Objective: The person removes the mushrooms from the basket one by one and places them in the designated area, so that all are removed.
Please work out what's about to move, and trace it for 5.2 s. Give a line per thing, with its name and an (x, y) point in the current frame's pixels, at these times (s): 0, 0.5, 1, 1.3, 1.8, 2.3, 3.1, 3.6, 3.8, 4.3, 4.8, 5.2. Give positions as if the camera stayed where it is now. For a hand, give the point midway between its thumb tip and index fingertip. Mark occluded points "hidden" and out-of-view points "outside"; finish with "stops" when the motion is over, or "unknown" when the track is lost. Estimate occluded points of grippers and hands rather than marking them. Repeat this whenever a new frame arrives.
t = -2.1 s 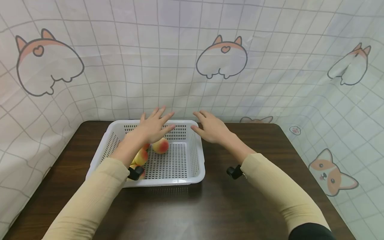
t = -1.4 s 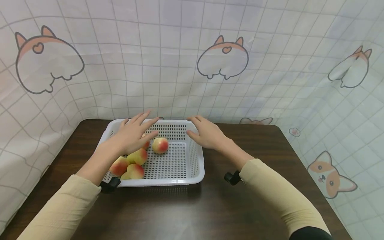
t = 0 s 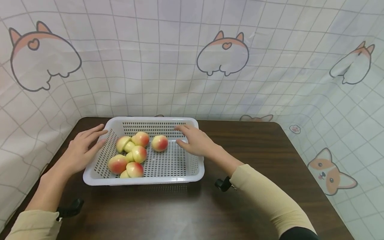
yellow toy mushroom with red-tinted cap: (160, 143) (160, 143) (160, 143) (160, 143) (160, 143) (160, 143) (165, 150) (167, 150) (167, 149) (165, 149) (164, 145) (168, 139)
right hand: (176, 135) (173, 136) (169, 138) (166, 137) (162, 141) (161, 141) (163, 148) (164, 147) (163, 146) (161, 143) (160, 141) (166, 135)

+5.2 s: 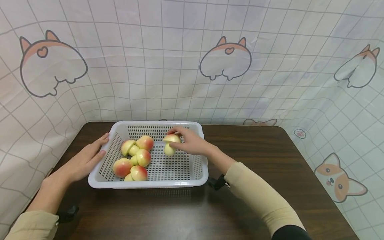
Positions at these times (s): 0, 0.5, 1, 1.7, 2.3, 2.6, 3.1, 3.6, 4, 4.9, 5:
yellow toy mushroom with red-tinted cap: (171, 143) (180, 138) (191, 132) (204, 130) (211, 132) (215, 136) (217, 141) (217, 144) stops
right hand: (169, 139) (179, 134) (188, 128) (202, 126) (210, 128) (213, 132) (214, 136) stops

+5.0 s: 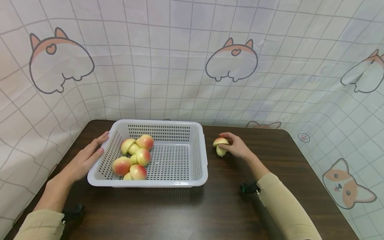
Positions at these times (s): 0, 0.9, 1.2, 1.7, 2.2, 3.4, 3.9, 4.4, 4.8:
right hand: (218, 140) (224, 136) (226, 134) (218, 128) (203, 126) (172, 134) (166, 134) (155, 133) (150, 136)

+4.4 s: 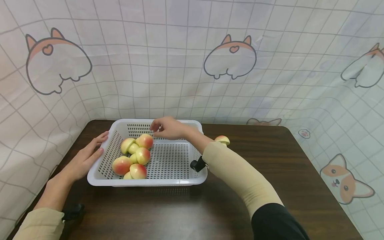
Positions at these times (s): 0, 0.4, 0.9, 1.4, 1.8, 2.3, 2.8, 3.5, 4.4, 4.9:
yellow toy mushroom with red-tinted cap: (145, 141) (145, 141) (144, 141) (142, 142) (142, 142) (149, 146) (151, 145) (156, 149) (156, 144) (158, 138)
right hand: (154, 133) (149, 135) (145, 138) (143, 139) (144, 140) (148, 142) (152, 142) (153, 142) (151, 140) (153, 135)

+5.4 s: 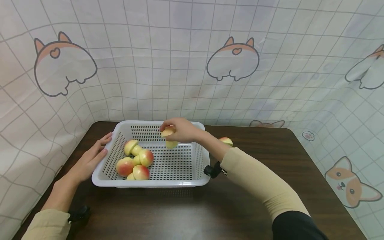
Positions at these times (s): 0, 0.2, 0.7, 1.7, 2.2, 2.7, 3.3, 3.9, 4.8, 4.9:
yellow toy mushroom with red-tinted cap: (170, 137) (176, 137) (194, 134) (224, 137) (235, 139) (242, 144) stops
right hand: (164, 135) (171, 134) (188, 131) (218, 133) (230, 134) (237, 138) (239, 140) stops

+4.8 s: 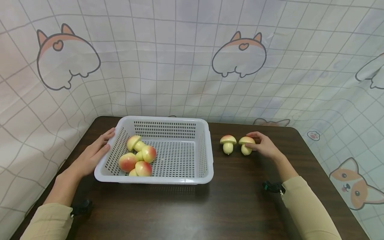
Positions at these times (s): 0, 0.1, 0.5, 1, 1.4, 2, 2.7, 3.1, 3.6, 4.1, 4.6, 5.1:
right hand: (243, 139) (243, 139) (242, 139) (241, 140) (243, 139) (244, 140) (242, 139) (241, 139) (245, 138) (251, 127) (242, 117) (223, 112)

